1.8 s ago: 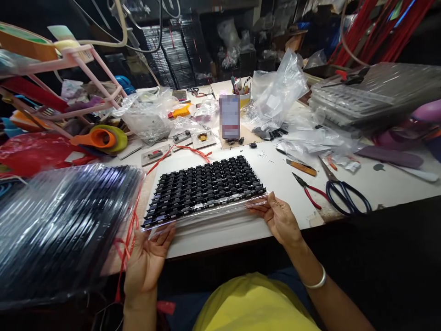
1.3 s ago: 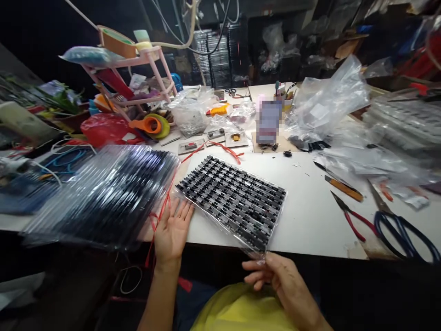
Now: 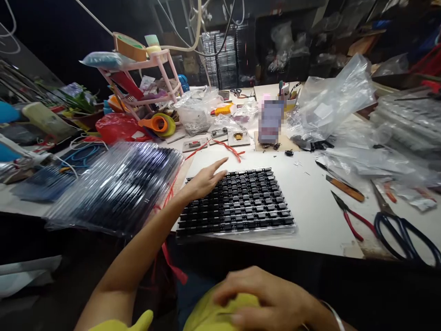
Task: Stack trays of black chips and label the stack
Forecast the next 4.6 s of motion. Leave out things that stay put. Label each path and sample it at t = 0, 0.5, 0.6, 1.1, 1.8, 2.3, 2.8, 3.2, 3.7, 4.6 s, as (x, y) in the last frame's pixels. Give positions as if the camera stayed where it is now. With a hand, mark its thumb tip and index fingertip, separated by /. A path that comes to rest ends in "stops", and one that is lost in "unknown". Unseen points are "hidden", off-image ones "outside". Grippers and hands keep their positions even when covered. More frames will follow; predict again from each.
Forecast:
tray of black chips: (234, 201) (236, 200) (236, 200) (236, 200) (241, 197) (238, 201) (238, 197) (238, 197) (236, 194) (238, 188)
left hand: (228, 173)/(230, 162) (176, 193)/(178, 187) (181, 190)/(182, 185) (187, 190)/(187, 183) (187, 189)/(189, 182) (174, 191)/(178, 184) (185, 181)/(189, 177) (204, 180)/(196, 169) (204, 173)/(194, 166) (178, 166)/(183, 166)

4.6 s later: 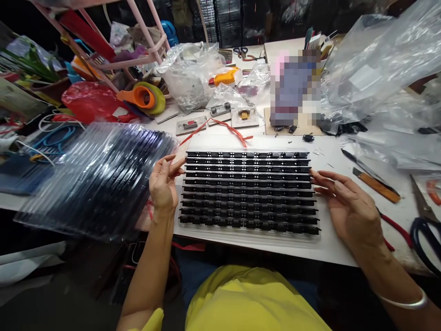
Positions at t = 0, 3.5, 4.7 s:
clear ribbed plastic tray cover: (100, 173) (48, 239) (245, 192)
left hand: (167, 160)/(174, 158) (197, 209)/(182, 187) (188, 186)/(187, 174)
right hand: (336, 182)/(323, 173) (245, 274)/(247, 268) (311, 195)/(306, 179)

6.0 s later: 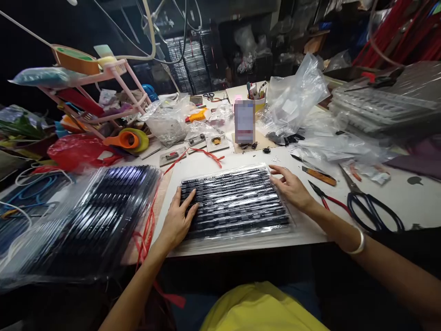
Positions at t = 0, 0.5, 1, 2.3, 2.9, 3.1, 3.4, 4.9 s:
left hand: (197, 204)/(194, 190) (230, 200)/(222, 181) (237, 205)/(236, 184) (246, 200)/(235, 179) (244, 195)/(241, 178) (214, 203)/(208, 183) (184, 223)/(182, 208) (178, 196)/(174, 186)
right hand: (273, 177)/(269, 166) (274, 182)/(266, 174) (266, 169)/(263, 165) (253, 183)/(248, 177) (254, 184)/(251, 171) (262, 186)/(255, 174) (271, 197)/(263, 188) (265, 190)/(272, 188)

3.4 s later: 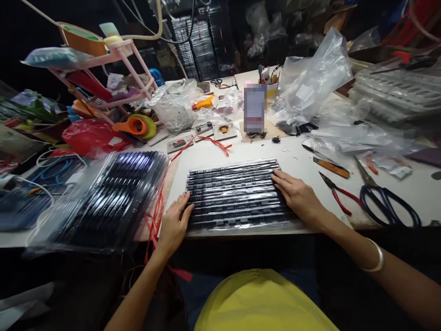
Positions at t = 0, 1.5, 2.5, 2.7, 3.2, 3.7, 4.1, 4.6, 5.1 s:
clear ribbed plastic tray cover: (238, 195) (233, 195) (229, 196) (231, 197) (228, 198) (231, 197) (227, 189) (266, 145) (239, 160)
left hand: (190, 206)/(189, 193) (184, 182)/(181, 172) (217, 193)/(210, 176) (216, 193)/(209, 177) (178, 196)/(177, 181) (177, 204)/(183, 193) (146, 201)/(157, 191) (172, 204)/(186, 202) (160, 175)/(179, 174)
right hand: (278, 185)/(270, 177) (272, 178)/(279, 177) (237, 206)/(231, 181) (232, 191)/(229, 173) (249, 188)/(244, 173) (273, 181)/(280, 170) (281, 168)/(284, 152) (313, 163)/(300, 159) (309, 154)/(311, 132)

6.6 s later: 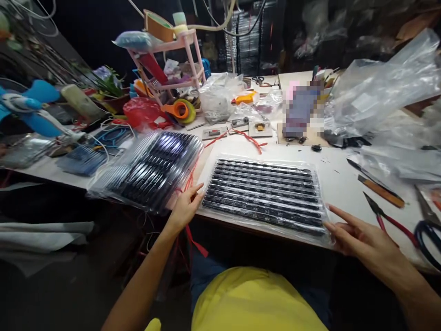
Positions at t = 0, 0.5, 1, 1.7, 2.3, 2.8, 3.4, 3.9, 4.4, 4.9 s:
left hand: (206, 191)/(205, 184) (226, 177)/(223, 164) (244, 185)/(237, 166) (248, 186)/(241, 166) (253, 175)/(251, 164) (260, 180)/(251, 162) (237, 191)/(239, 174) (233, 191)/(233, 173) stops
right hand: (325, 228)/(322, 202) (303, 189)/(303, 169) (268, 200)/(266, 174) (259, 188)/(258, 165) (270, 166)/(267, 165) (266, 168)/(262, 166) (276, 200)/(273, 182) (268, 212)/(266, 187) (263, 214)/(261, 189) (266, 208)/(263, 211)

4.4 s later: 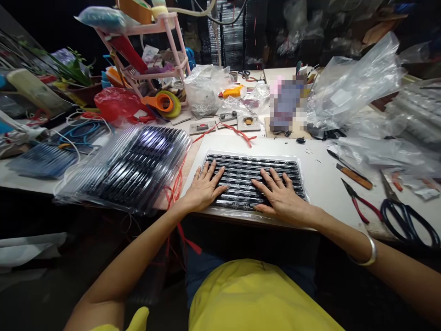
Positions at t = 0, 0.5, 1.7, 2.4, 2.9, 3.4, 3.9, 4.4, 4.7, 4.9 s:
tray of black chips: (251, 183) (251, 183) (265, 212) (268, 160) (252, 186) stops
clear ribbed plastic tray cover: (251, 182) (251, 182) (264, 211) (264, 159) (250, 185) (250, 185) (245, 183) (247, 186) (246, 185) (247, 181)
left hand: (225, 187)/(224, 168) (226, 187)/(224, 168) (194, 211)/(211, 198) (194, 143)/(198, 146) (209, 160)/(205, 162) (252, 173)/(242, 155) (210, 172)/(211, 160) (261, 185)/(258, 162) stops
right hand: (256, 206)/(253, 182) (258, 200)/(255, 203) (338, 233)/(319, 211) (330, 145)/(331, 157) (288, 169)/(294, 173) (251, 171)/(249, 156) (277, 181)/(276, 168) (278, 177)/(280, 164) stops

